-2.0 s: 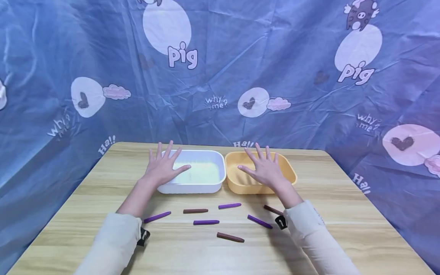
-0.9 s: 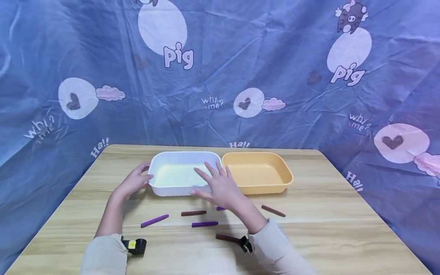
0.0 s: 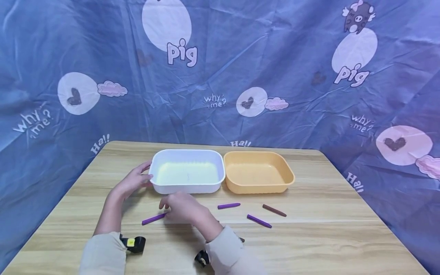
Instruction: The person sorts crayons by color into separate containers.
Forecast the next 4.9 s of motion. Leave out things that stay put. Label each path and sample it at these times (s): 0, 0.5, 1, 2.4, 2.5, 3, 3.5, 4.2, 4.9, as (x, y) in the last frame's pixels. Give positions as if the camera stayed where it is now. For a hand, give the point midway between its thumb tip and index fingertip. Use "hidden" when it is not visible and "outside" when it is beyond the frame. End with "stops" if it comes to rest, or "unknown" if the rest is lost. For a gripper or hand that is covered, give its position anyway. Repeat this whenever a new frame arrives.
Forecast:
purple crayon: (155, 218) (155, 220) (155, 219) (172, 187) (173, 183) (180, 172) (179, 164) (186, 161) (189, 162)
right hand: (166, 216) (165, 220) (164, 221) (182, 188) (184, 184) (188, 173) (188, 167) (194, 162) (197, 164)

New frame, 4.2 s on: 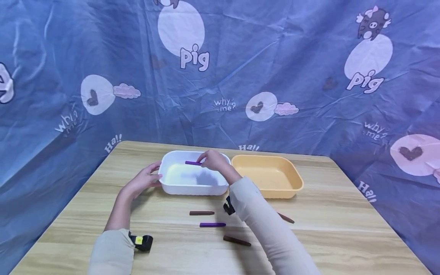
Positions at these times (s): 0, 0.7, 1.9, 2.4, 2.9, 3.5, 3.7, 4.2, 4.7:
purple crayon: (213, 225) (213, 225) (213, 225) (213, 225) (213, 225) (213, 225) (210, 221) (211, 220) (212, 216)
right hand: (203, 166) (206, 167) (207, 161) (215, 162) (216, 205) (221, 223) (219, 225) (221, 223) (222, 218)

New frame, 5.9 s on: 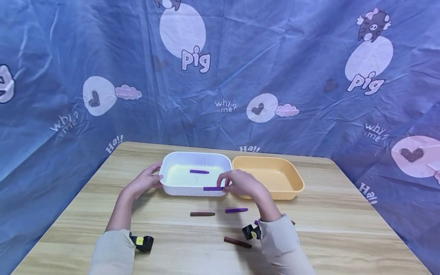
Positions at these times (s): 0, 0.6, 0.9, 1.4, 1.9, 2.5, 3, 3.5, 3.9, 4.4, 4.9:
purple crayon: (215, 189) (207, 169) (204, 166) (199, 163) (200, 170) (199, 174) stops
right hand: (225, 192) (216, 173) (213, 169) (208, 166) (208, 171) (208, 173) (209, 169) (217, 169) (233, 186) (248, 207) (248, 212)

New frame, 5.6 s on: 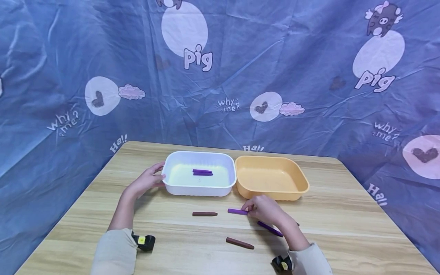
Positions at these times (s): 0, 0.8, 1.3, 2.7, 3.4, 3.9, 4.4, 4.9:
purple crayon: (239, 212) (239, 208) (236, 203) (210, 169) (202, 171) (203, 176) stops
right hand: (251, 214) (252, 211) (249, 205) (221, 172) (213, 172) (212, 177) (212, 176) (215, 173)

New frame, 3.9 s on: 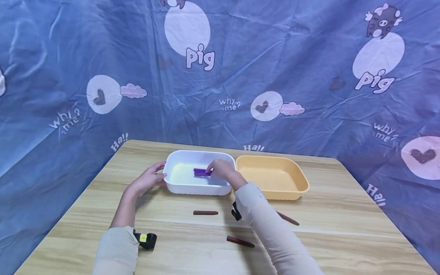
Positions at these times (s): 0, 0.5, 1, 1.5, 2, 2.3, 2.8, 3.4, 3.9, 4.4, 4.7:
purple crayon: (269, 225) (269, 225) (269, 225) (269, 225) (269, 225) (269, 225) (269, 225) (268, 223) (268, 217) (266, 210) (263, 202)
right hand: (212, 175) (213, 175) (216, 171) (238, 175) (269, 195) (276, 212) (280, 234) (279, 230) (278, 222) (277, 213) (274, 206)

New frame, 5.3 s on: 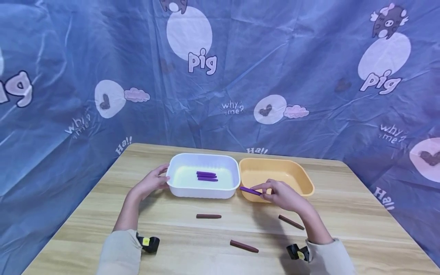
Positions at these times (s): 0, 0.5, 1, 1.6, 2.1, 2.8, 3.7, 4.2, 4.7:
purple crayon: (251, 191) (237, 179) (224, 174) (210, 173) (207, 175) (208, 182) stops
right hand: (263, 194) (247, 183) (234, 176) (219, 175) (216, 177) (216, 183) (230, 168) (289, 172) (314, 184)

